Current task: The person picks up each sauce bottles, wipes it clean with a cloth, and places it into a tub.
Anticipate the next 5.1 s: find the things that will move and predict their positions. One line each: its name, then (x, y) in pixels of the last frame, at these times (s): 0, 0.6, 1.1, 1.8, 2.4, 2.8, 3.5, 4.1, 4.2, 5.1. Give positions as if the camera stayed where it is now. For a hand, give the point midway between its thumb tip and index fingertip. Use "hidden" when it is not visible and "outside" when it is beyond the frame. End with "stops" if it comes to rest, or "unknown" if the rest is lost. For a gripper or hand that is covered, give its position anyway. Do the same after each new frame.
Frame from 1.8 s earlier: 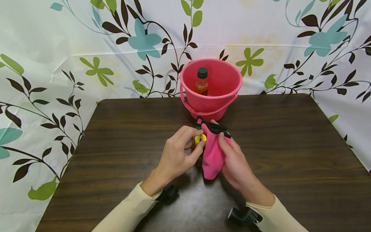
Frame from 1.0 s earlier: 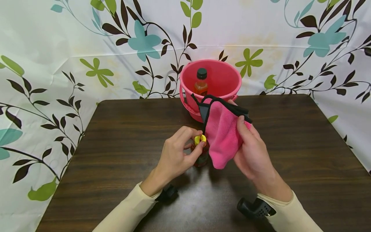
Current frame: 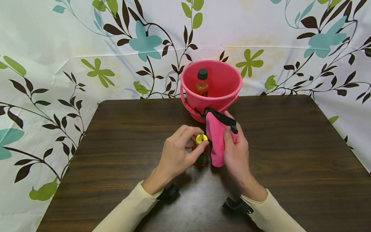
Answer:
pink cloth with black trim: (218, 136) (210, 147) (212, 149) (213, 152) (211, 155) (213, 155) (211, 155) (214, 145) (214, 143) (223, 131)
right hand: (218, 119) (199, 136) (199, 139) (202, 143) (202, 149) (202, 149) (201, 137) (207, 129) (208, 128) (223, 119)

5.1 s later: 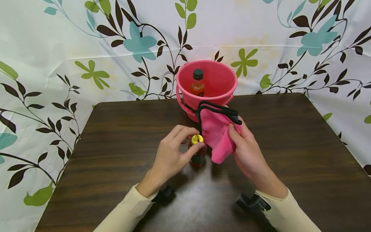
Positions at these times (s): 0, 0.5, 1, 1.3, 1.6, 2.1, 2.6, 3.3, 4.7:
pink cloth with black trim: (218, 131) (219, 128) (220, 128) (216, 132) (207, 142) (205, 141) (207, 147) (208, 155) (210, 138)
right hand: (218, 119) (221, 117) (222, 115) (214, 120) (199, 128) (195, 137) (200, 140) (200, 144) (205, 128)

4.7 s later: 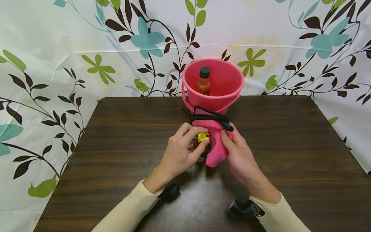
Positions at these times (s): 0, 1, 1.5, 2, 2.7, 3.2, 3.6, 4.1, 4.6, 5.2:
pink cloth with black trim: (216, 137) (224, 132) (222, 139) (215, 143) (212, 146) (213, 150) (214, 155) (214, 156) (215, 148) (218, 138)
right hand: (211, 127) (225, 121) (219, 126) (206, 129) (204, 138) (206, 142) (206, 143) (206, 141) (207, 135) (213, 127)

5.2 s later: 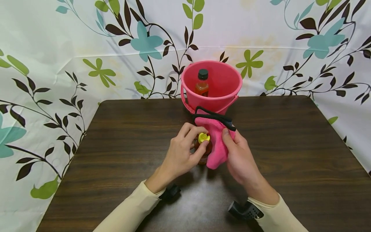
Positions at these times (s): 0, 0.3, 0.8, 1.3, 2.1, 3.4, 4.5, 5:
pink cloth with black trim: (216, 139) (218, 133) (223, 133) (222, 140) (211, 145) (211, 149) (212, 155) (211, 154)
right hand: (212, 128) (217, 122) (222, 122) (219, 128) (204, 133) (205, 140) (205, 144) (205, 140)

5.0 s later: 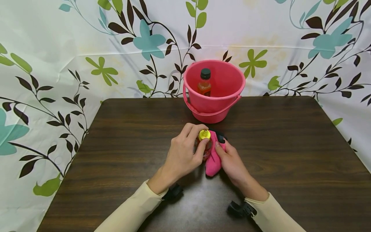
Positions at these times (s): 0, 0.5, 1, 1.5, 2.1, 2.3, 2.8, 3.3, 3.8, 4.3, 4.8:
pink cloth with black trim: (213, 154) (216, 147) (218, 143) (221, 137) (227, 129) (227, 130) (224, 135) (222, 138) (212, 144) (212, 145) (214, 151)
right hand: (207, 140) (210, 135) (213, 131) (218, 125) (228, 119) (228, 120) (222, 124) (218, 127) (204, 132) (204, 134) (207, 140)

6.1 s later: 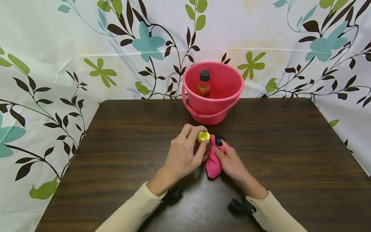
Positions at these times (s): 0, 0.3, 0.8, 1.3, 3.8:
pink cloth with black trim: (213, 158) (214, 155) (216, 148) (220, 138) hidden
right hand: (206, 144) (205, 139) (208, 133) (216, 127) unknown

